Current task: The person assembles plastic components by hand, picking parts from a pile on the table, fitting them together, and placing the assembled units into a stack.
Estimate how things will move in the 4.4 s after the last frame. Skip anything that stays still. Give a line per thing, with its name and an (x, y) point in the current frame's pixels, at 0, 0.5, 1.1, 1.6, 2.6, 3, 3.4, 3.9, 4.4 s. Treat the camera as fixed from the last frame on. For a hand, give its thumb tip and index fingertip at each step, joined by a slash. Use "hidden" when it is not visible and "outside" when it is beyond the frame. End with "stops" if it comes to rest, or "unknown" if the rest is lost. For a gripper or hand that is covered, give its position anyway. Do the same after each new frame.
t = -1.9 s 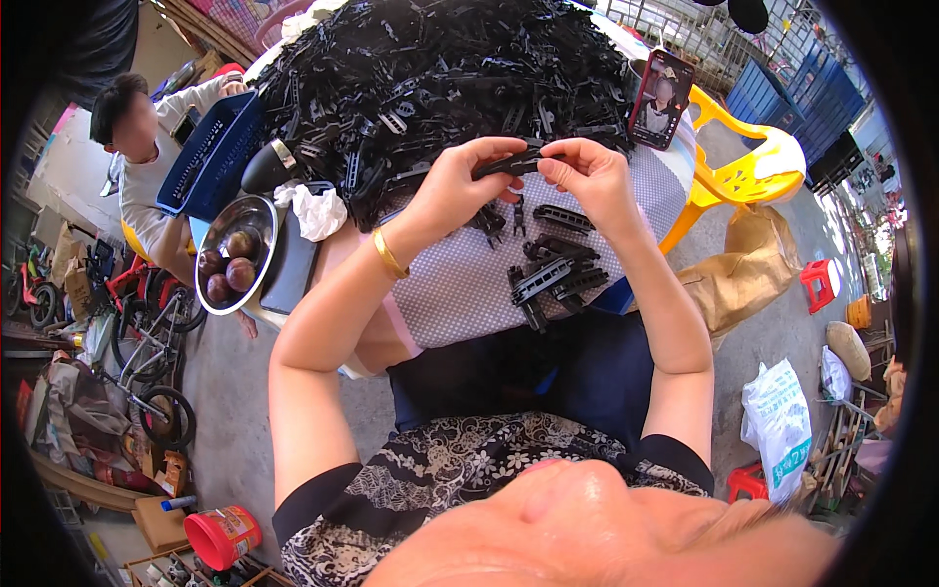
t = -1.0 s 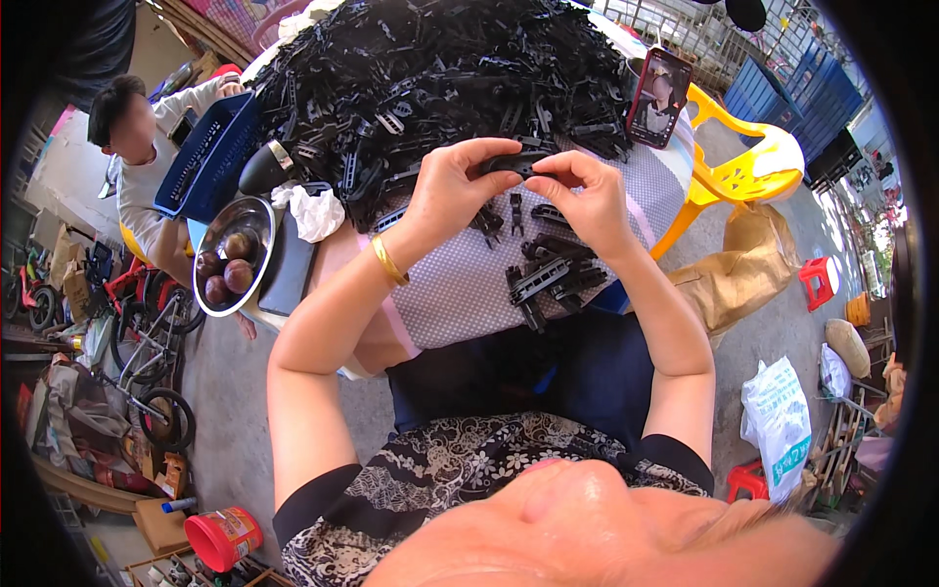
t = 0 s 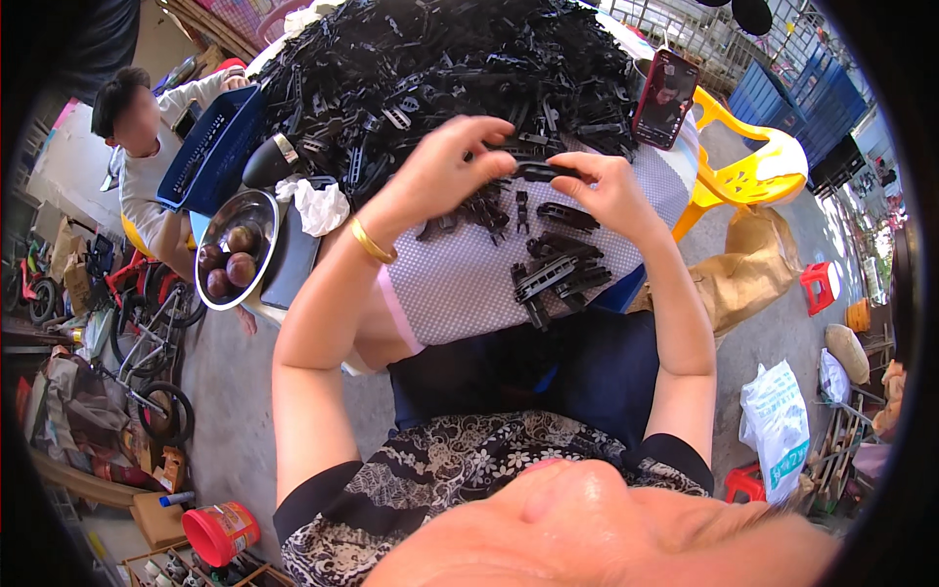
black plastic clip: (546, 172) (565, 223) hidden hidden hidden hidden hidden hidden hidden
black plastic clip: hidden hidden (497, 146) (507, 173) (526, 168) (530, 174) (525, 175) hidden hidden
small black plastic lever: (522, 210) (522, 210) (538, 158) hidden hidden hidden hidden hidden hidden
left hand: (503, 162)/(509, 134) (446, 175)/(445, 160) (481, 129)/(481, 116) (496, 146)/(511, 157) (516, 182)/(522, 151) (520, 183)/(527, 155) (500, 181)/(507, 140) (443, 158)/(439, 144) (440, 148)/(442, 136)
right hand: (556, 186)/(555, 167) (550, 210)/(563, 198) (539, 173)/(533, 147) (533, 182)/(516, 161) (534, 188)/(537, 156) (540, 189)/(542, 163) (533, 195)/(535, 168) (541, 246)/(537, 234) (518, 170)/(516, 160)

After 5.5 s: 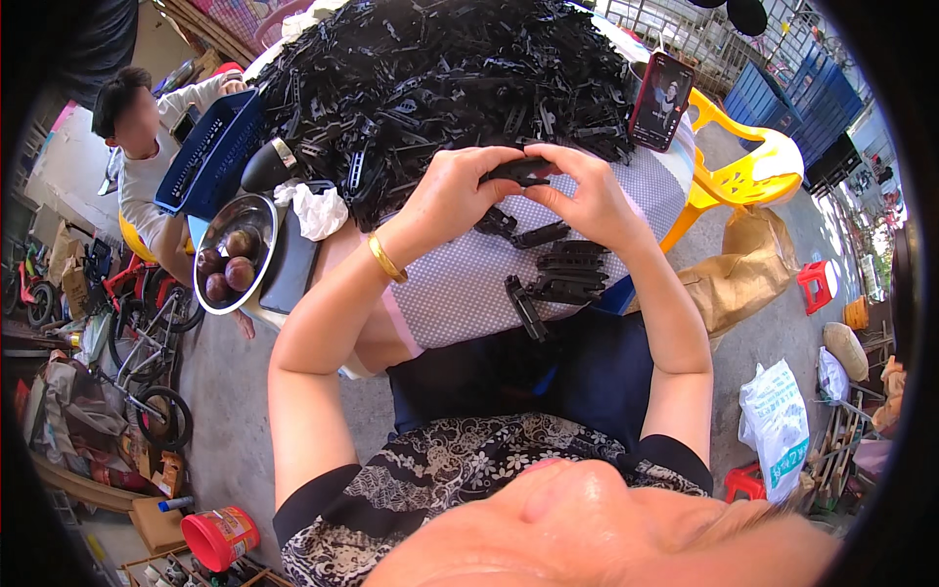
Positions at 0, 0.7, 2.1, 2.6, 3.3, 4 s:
black plastic clip: hidden hidden (511, 154) (519, 164) (521, 179) hidden
left hand: (513, 185)/(519, 153) (514, 195)/(524, 167) (498, 151)/(503, 156) (510, 179)/(505, 154) (510, 191)/(518, 164) (516, 176)/(521, 152)
right hand: (529, 193)/(530, 153) (535, 199)/(537, 173) (529, 173)/(529, 154) (531, 165)/(547, 124) (537, 188)/(542, 165) (534, 190)/(532, 173)

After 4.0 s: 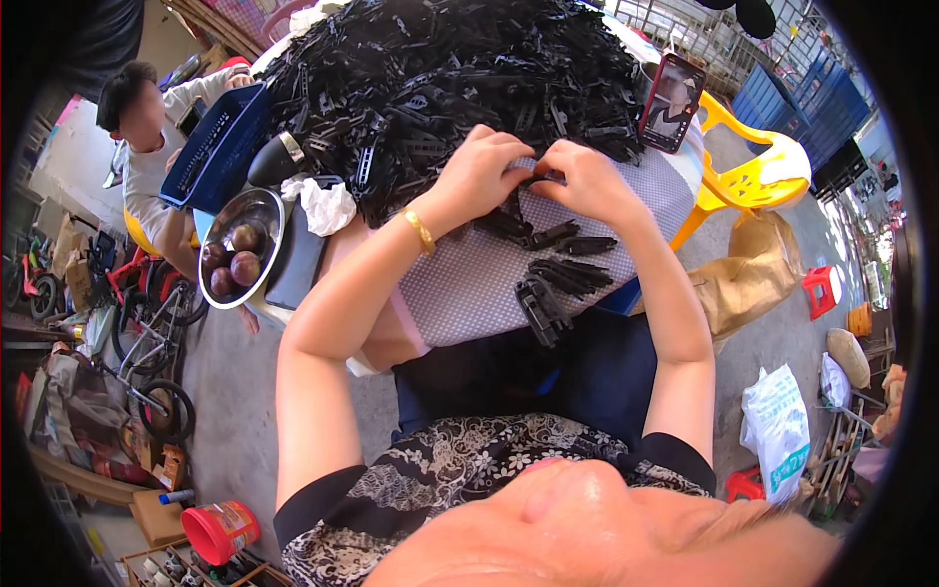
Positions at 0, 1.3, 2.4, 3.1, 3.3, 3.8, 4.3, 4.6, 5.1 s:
black plastic clip: (521, 166) (523, 163) (533, 164) (555, 220) (550, 243) hidden hidden hidden hidden
black plastic clip: hidden hidden hidden hidden hidden hidden (498, 158) (519, 171) (524, 167)
left hand: (525, 174)/(531, 151) (513, 154)/(528, 161) (527, 178)/(530, 145) (543, 231)/(557, 210) (557, 269)/(567, 241) (425, 152)/(427, 141) (484, 130)/(502, 134) (509, 153)/(524, 158) (527, 182)/(529, 163)
right hand: (543, 189)/(542, 172) (545, 186)/(537, 167) (548, 182)/(554, 149) (574, 166)/(563, 157) (564, 164)/(568, 143) (564, 163)/(568, 159) (539, 173)/(534, 170) (542, 172)/(540, 166) (544, 177)/(545, 166)

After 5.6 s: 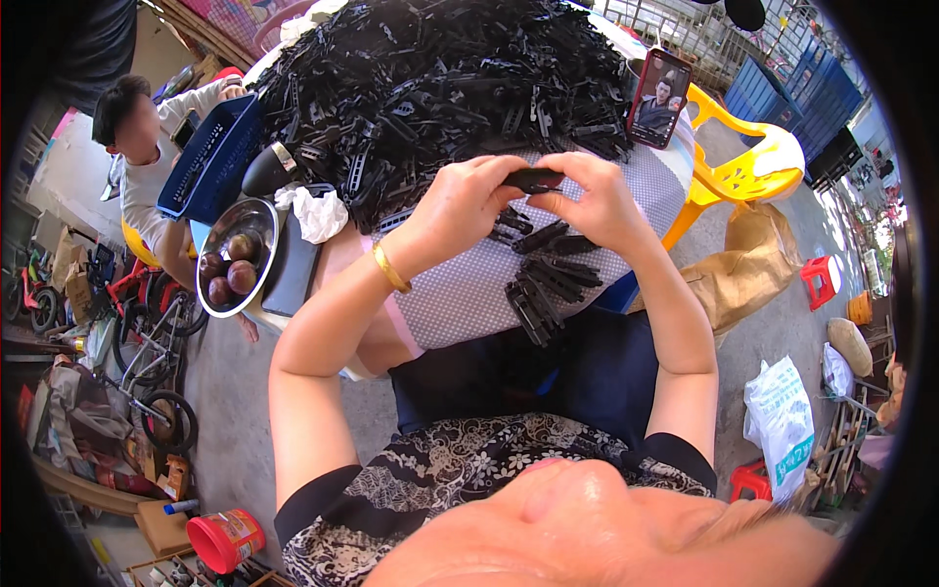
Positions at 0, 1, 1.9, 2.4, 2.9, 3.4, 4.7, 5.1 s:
black plastic clip: hidden hidden (496, 154) (506, 164) (518, 173) (519, 174) hidden hidden
left hand: (512, 188)/(522, 163) (454, 161)/(460, 149) (481, 152)/(486, 138) (507, 178)/(502, 152) (508, 186)/(515, 156) (510, 188)/(516, 166) (504, 180)/(501, 169) (482, 153)/(484, 143)
right hand: (533, 204)/(538, 163) (551, 162)/(557, 153) (550, 154)/(553, 148) (529, 179)/(531, 168) (528, 193)/(535, 167) (530, 193)/(536, 171) (528, 209)/(532, 201) (542, 184)/(547, 176)

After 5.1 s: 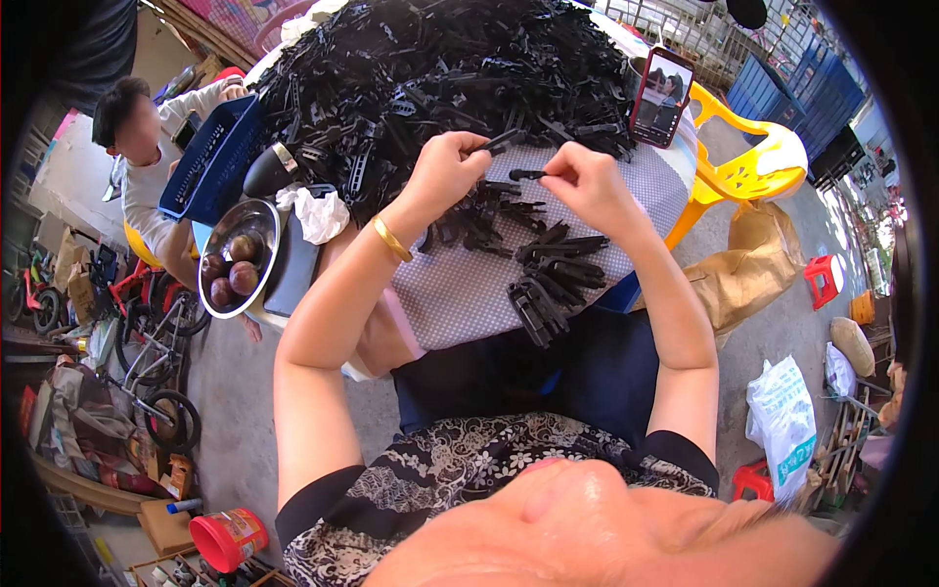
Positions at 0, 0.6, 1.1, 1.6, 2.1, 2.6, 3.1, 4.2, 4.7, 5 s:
black plastic clip: (499, 142) (517, 170) (526, 172) (534, 175) hidden hidden hidden hidden hidden hidden
black plastic clip: hidden hidden hidden hidden hidden hidden (517, 151) (534, 172) (518, 174) hidden
left hand: (483, 153)/(485, 143) (518, 181)/(528, 176) (520, 184)/(526, 159) (525, 189)/(531, 162) (551, 248)/(550, 227) (462, 156)/(450, 148) (499, 151)/(501, 144) (519, 183)/(529, 148) (516, 188)/(526, 160) (542, 270)/(557, 249)
right hand: (544, 183)/(549, 176) (550, 179)/(557, 176) (537, 196)/(538, 160) (545, 190)/(549, 164) (536, 207)/(532, 193) (530, 189)/(533, 181) (540, 174)/(539, 159) (536, 193)/(543, 160) (541, 183)/(539, 172) (529, 210)/(531, 201)

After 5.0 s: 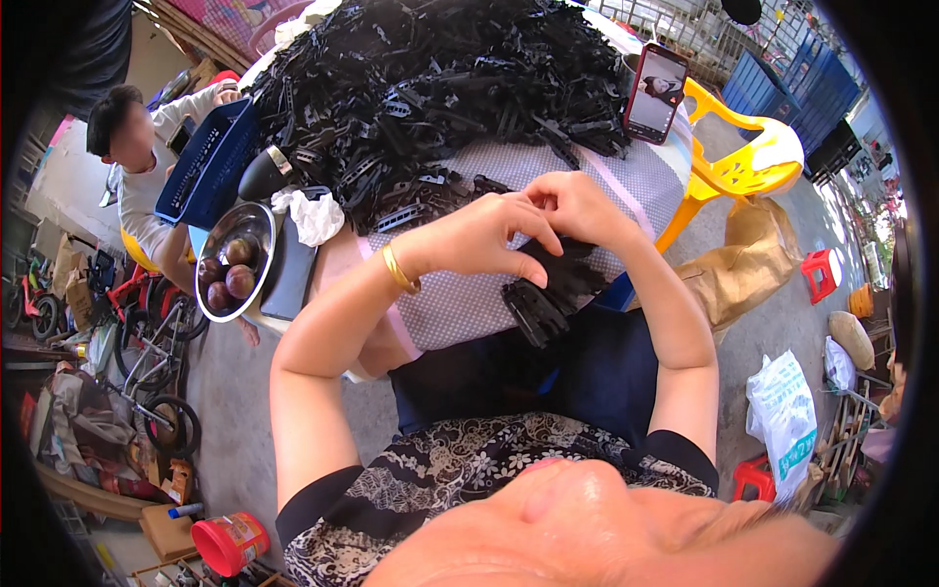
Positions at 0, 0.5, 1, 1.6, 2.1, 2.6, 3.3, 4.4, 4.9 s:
black plastic clip: hidden hidden (502, 136) (500, 170) (524, 178) (528, 180) (524, 181) hidden hidden
small black plastic lever: hidden (507, 190) (553, 155) hidden hidden hidden hidden hidden hidden
left hand: (538, 269)/(553, 247) (513, 143)/(513, 119) (488, 143)/(491, 139) (506, 176)/(507, 168) (507, 194)/(505, 171) (507, 192)/(513, 167) (511, 195)/(505, 174) (519, 290)/(558, 216) (494, 207)/(500, 171)
right hand: (524, 209)/(526, 200) (522, 198)/(521, 189) (562, 146)/(543, 143) (521, 173)/(511, 161) (525, 198)/(526, 158) (528, 200)/(532, 170) (534, 200)/(534, 166) (567, 165)/(572, 142) (549, 193)/(542, 197)

